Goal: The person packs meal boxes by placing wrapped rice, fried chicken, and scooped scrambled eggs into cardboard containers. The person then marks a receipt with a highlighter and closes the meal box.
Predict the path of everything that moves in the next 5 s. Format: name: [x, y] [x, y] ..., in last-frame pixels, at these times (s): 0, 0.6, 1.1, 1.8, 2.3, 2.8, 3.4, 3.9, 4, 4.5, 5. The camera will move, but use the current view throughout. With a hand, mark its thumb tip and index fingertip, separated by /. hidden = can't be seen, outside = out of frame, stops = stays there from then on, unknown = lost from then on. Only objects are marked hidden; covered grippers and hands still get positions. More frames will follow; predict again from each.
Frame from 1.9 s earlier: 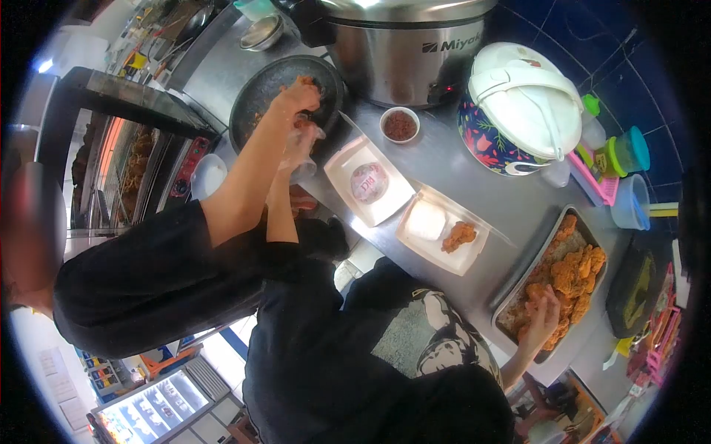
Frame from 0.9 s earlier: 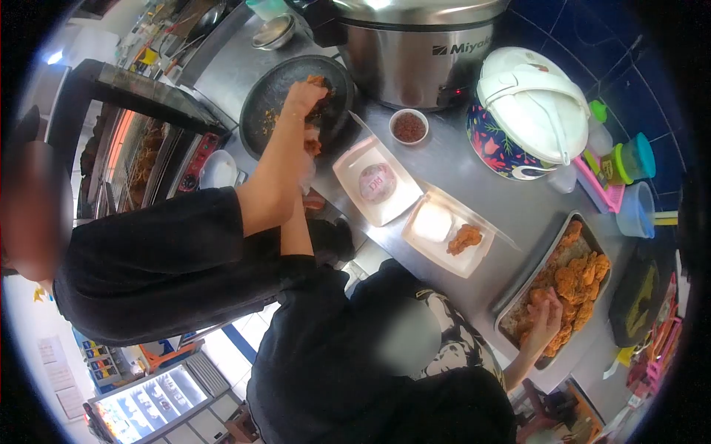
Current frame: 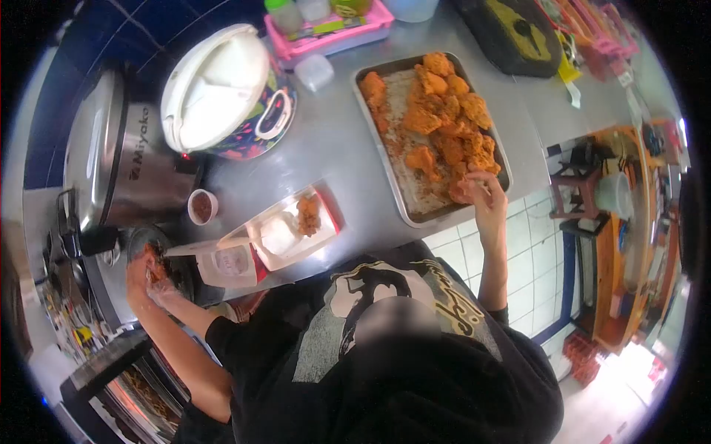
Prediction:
fried chicken wing: [422, 161] [422, 161] [433, 153] [425, 153] [418, 160] [311, 237] hidden hidden hidden [217, 266] [217, 266]
fried chicken drumstick: [373, 90] [373, 90] [373, 90] [373, 90] [373, 90] [373, 90] [373, 90] [373, 90] [373, 90] [373, 90] [386, 62]
left hand: [176, 279]/[165, 270] [424, 180]/[416, 157] [447, 169]/[432, 135] [424, 162]/[431, 161] [415, 160]/[420, 145] [287, 266]/[292, 240] [219, 257]/[213, 252] [222, 250]/[213, 248] [221, 251]/[213, 249] [387, 130]/[369, 112] [404, 70]/[386, 61]
right hand: [471, 183]/[467, 177] [493, 172]/[489, 169] [522, 174]/[518, 170] [505, 177]/[501, 173] [496, 177]/[491, 172] [466, 158]/[461, 152] [468, 158]/[463, 152] [474, 170]/[470, 164] [474, 170]/[469, 164] [496, 169]/[493, 164] [522, 199]/[518, 193]

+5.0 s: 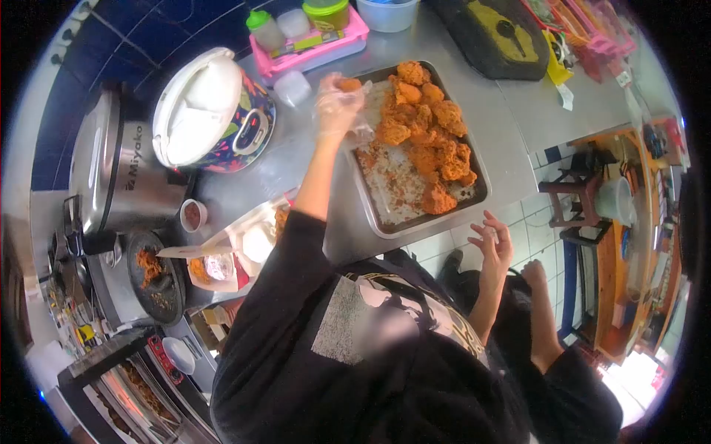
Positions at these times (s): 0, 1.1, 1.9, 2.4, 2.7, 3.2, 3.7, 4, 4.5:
cardboard meal box with wrapped rice: [217, 270] [217, 270] [217, 270] [217, 270] [217, 270] [218, 264] [242, 260] [241, 258] [291, 198]
cardboard meal box with plain rice: [264, 236] [264, 236] [264, 236] [264, 236] [264, 236] [274, 237] [287, 233] [278, 232] [406, 164]
fried chicken wing: [199, 270] [199, 270] [199, 270] [199, 270] [199, 270] [199, 270] [199, 270] [212, 269] [251, 214]
fried chicken drumstick: [348, 85] [274, 226] [284, 229] [290, 231] [290, 231] [290, 231] [304, 220] [291, 225] [418, 159]
small fried chicken piece: [282, 220] hidden [286, 232] [218, 268] [243, 252] [253, 253] [253, 253] [257, 249] [326, 180]
left hand: [365, 93]/[349, 84] [274, 225]/[266, 224] [276, 250]/[256, 240] [210, 278]/[199, 272] [229, 269]/[221, 258] [188, 268]/[182, 264] [206, 265]/[213, 263] [199, 260]/[212, 255] [228, 201]/[254, 190]
right hand: [486, 227]/[484, 220] [378, 195]/[373, 190] [415, 194]/[412, 189] [362, 195]/[360, 192] [349, 211]/[348, 207] [307, 227]/[310, 218] [308, 206]/[317, 203] [301, 201]/[307, 201] [469, 142]/[454, 139]

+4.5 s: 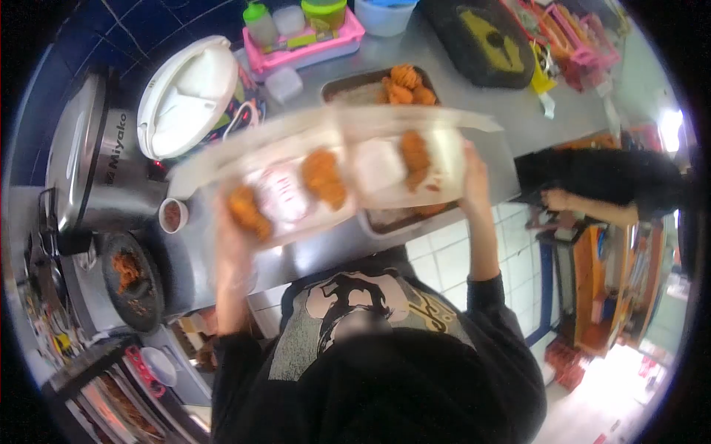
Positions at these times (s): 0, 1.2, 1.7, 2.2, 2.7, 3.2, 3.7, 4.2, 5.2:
cardboard meal box with wrapped rice: [283, 196] [497, 112] stops
cardboard meal box with plain rice: [402, 163] [539, 112] stops
fried chicken wing: [248, 211] [482, 108] stops
fried chicken drumstick: [414, 159] [539, 111] stops
small fried chicken piece: [323, 178] [512, 113] stops
large fried chicken piece: hidden [379, 127] [385, 108] [385, 108] [385, 108] [385, 108] [385, 108] [385, 108] hidden
reddish fried chicken piece: [426, 198] [426, 198] [430, 196] [423, 197] [415, 197] [405, 197] [405, 197] [405, 197] hidden
golden fried chicken piece: hidden hidden hidden hidden [417, 114] [410, 126] [409, 131] [394, 140] hidden
left hand: [218, 197]/[245, 186] [387, 127]/[367, 116] [448, 199]/[451, 194] [437, 172]/[434, 154] [418, 200]/[415, 186] [427, 139]/[404, 118] [403, 126]/[394, 110] [394, 132]/[376, 116] [358, 223]/[330, 195]
right hand: [467, 144]/[450, 140] [543, 170]/[545, 163] [533, 178]/[534, 171] [531, 179]/[532, 171] [519, 180]/[519, 172] [507, 165]/[503, 155] [509, 163]/[505, 154] [502, 160]/[499, 151] [471, 213]/[462, 209]

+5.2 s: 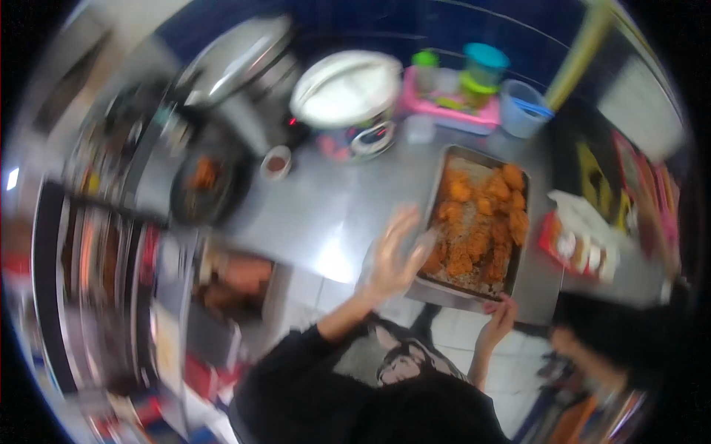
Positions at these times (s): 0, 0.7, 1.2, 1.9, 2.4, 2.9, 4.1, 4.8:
left hand: [422, 248]/[418, 215] [436, 425]/[471, 414] outside/[532, 443] [566, 380]/[564, 376] [586, 366]/[583, 363] [598, 378]/[597, 376] [588, 399]/[586, 398] outside
right hand: [501, 305]/[496, 299] [366, 418]/[363, 416] outside outside/[543, 443] [610, 430]/[608, 429] unknown

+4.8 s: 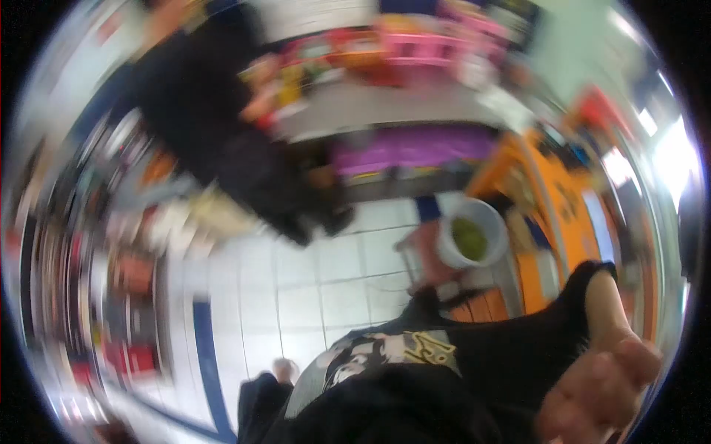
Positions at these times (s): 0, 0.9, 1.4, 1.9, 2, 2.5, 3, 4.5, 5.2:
left hand: [292, 364]/[290, 364] [283, 441]/[286, 441] [222, 416]/[225, 417] [112, 343]/[113, 342] [103, 325]/[103, 324] [112, 326]/[111, 324] [104, 289]/[104, 288] [114, 318]/[116, 322] [109, 295]/[111, 295]
right hand: outside/[542, 401] [66, 301]/[61, 302] [76, 290]/[79, 291] [128, 303]/[134, 306] [125, 302]/[131, 307] [111, 276]/[115, 280] [103, 275]/[107, 278] [107, 227]/[109, 226] [120, 250]/[122, 250]

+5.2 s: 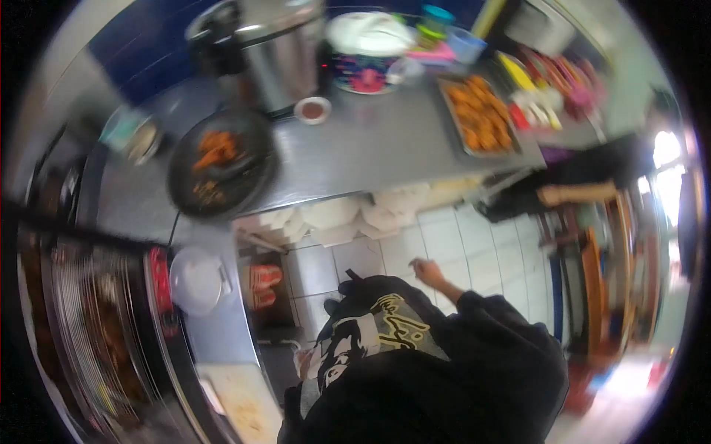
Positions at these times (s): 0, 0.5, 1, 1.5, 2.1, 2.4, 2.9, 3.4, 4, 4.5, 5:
metal tray of fried chicken: [478, 114] [478, 114] [479, 137] [478, 153] [422, 167] [458, 166] [462, 174] [455, 165] [425, 135] [423, 146] [423, 146]
large fried chicken piece: hidden hidden [464, 110] [456, 132] [403, 184] [441, 179] [425, 179] hidden hidden hidden hidden
reddish fried chicken piece: hidden hidden [469, 164] [476, 189] [474, 206] [501, 204] [491, 212] [462, 192] hidden hidden hidden
golden fried chicken piece: hidden hidden [464, 131] [466, 156] [437, 194] [468, 191] [455, 192] hidden hidden hidden hidden
left hand: [309, 353]/[308, 350] [310, 284]/[310, 283] [406, 222]/[400, 222] [443, 102]/[433, 96] [381, 167]/[374, 170] [396, 187]/[389, 195] [410, 159]/[393, 165] [454, 199]/[439, 192] [461, 155]/[450, 147] [460, 250]/[446, 233] [396, 308]/[392, 289]
right hand: [413, 265]/[410, 264] [492, 200]/[491, 199] [492, 175]/[492, 177] [503, 193]/[501, 193] [498, 185]/[494, 182] [507, 182]/[502, 178] [509, 191]/[506, 185] [489, 174]/[485, 172] [482, 143]/[473, 137] [434, 198]/[436, 198] [380, 241]/[373, 238]

